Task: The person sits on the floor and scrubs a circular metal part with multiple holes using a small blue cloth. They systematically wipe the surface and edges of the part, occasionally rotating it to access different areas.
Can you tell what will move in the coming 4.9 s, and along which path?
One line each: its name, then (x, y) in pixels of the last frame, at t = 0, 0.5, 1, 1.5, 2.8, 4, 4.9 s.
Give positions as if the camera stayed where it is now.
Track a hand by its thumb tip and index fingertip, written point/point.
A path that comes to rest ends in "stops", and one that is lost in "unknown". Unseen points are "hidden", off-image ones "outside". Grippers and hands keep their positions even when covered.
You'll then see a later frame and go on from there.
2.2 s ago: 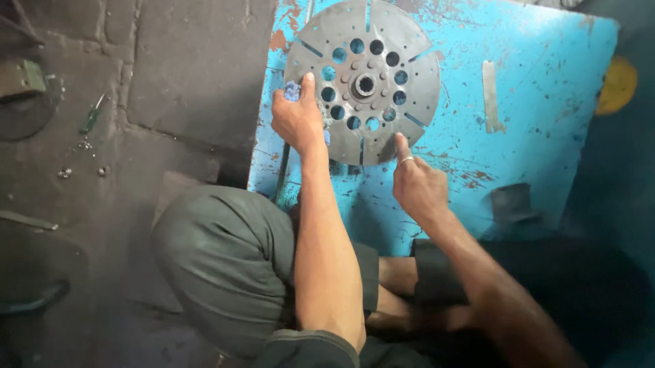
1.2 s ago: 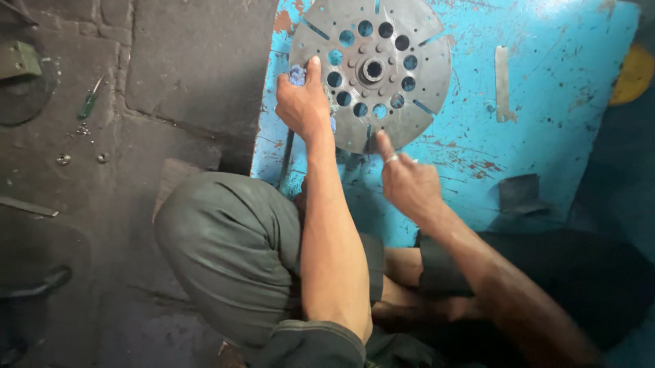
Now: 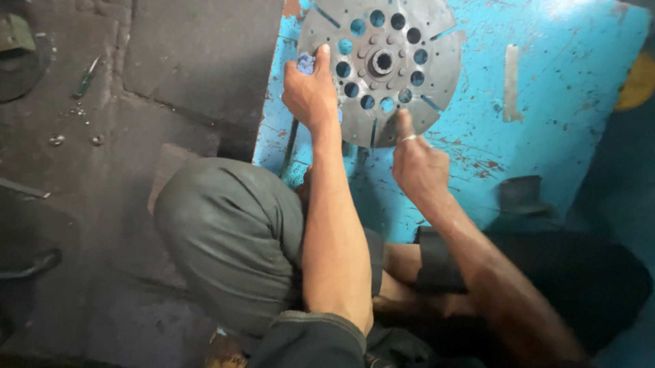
right hand: (400, 145)/(403, 110) (401, 151)/(403, 114) (406, 153)/(408, 118) (413, 152)/(419, 121) (417, 140)/(420, 107) (414, 145)/(413, 109) (409, 156)/(411, 122)

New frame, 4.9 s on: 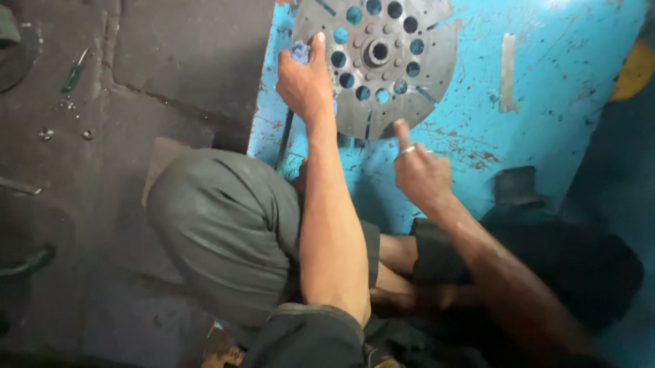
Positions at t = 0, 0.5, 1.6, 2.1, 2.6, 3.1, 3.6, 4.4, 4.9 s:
right hand: (401, 157)/(403, 123) (407, 154)/(411, 122) (398, 154)/(402, 121) (396, 155)/(397, 121) (393, 153)/(396, 119) (395, 152)/(400, 118) (399, 153)/(405, 116) (403, 142)/(409, 109) (405, 150)/(411, 116)

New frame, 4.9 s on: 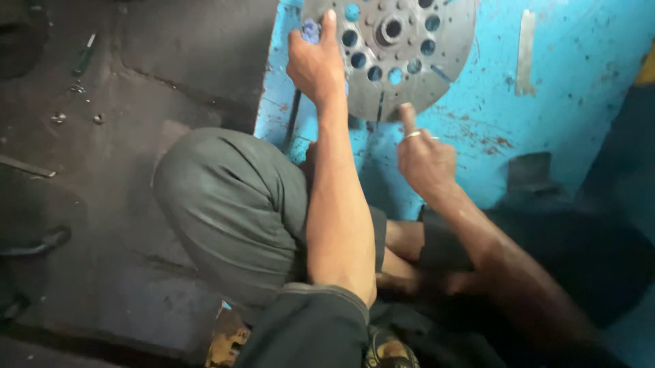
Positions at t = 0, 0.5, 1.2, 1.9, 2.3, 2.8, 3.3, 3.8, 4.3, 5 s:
round perforated metal disc: (392, 30) (385, 29) (383, 36) (381, 30) (375, 36) (385, 37) (383, 32) stops
small blue cloth: (310, 31) (303, 30) (303, 36) (303, 56) (334, 114) (342, 114) stops
left hand: (326, 14)/(303, 35) (326, 15)/(305, 42) (324, 15)/(303, 38) (318, 35)/(308, 60) (347, 99)/(345, 107) (350, 98)/(341, 109) (351, 97)/(342, 108) (352, 97)/(341, 110) stops
right hand: (410, 136)/(417, 100) (410, 139)/(413, 104) (415, 142)/(419, 107) (425, 129)/(432, 99) (426, 140)/(432, 110) (408, 145)/(411, 112) (398, 147)/(399, 112) (403, 144)/(404, 106) (406, 138)/(408, 102) (410, 135)/(415, 100)

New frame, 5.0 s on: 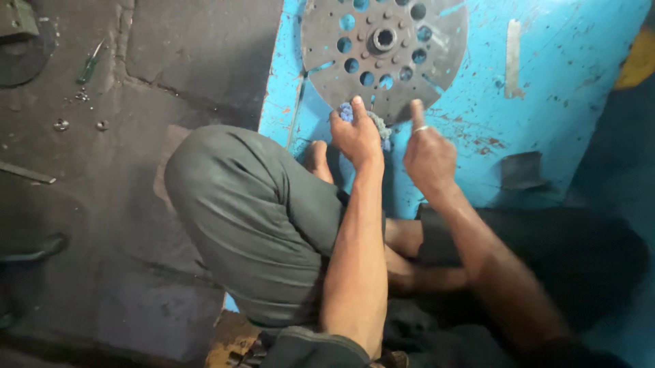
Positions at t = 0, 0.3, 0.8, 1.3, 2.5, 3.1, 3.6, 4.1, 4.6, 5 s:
right hand: (413, 136)/(417, 102) (418, 135)/(425, 100) (417, 133)/(425, 100) (414, 134)/(423, 98) (410, 136)/(417, 99) (402, 136)/(407, 101) (400, 134)/(403, 97) (404, 131)/(406, 95) (403, 134)/(404, 95) (408, 130)/(410, 92)

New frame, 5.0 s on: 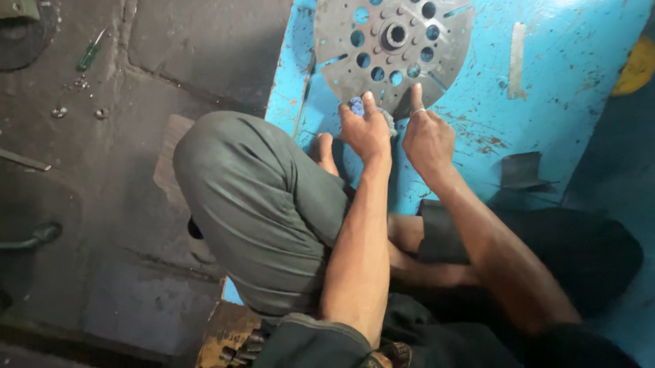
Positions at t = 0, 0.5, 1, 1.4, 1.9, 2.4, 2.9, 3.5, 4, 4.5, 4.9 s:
right hand: (410, 127)/(413, 89) (405, 124)/(411, 86) (411, 118)/(417, 81) (410, 121)/(416, 83) (409, 124)/(415, 86) (409, 123)/(414, 84) (405, 125)/(411, 84) (406, 125)/(409, 90) (411, 122)/(414, 108) (412, 119)/(420, 91) (417, 112)/(426, 80)

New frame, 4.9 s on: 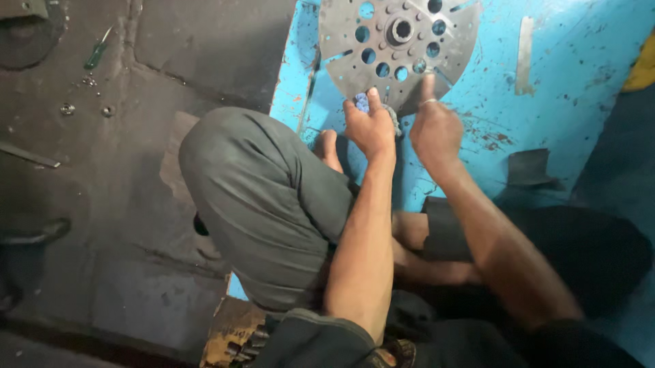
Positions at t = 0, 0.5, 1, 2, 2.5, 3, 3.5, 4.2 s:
right hand: (419, 111)/(428, 78) (420, 116)/(430, 82) (422, 122)/(433, 85) (407, 142)/(410, 106) (406, 142)/(405, 106) (402, 143)/(402, 108) (405, 139)/(405, 104) (403, 143)/(401, 108)

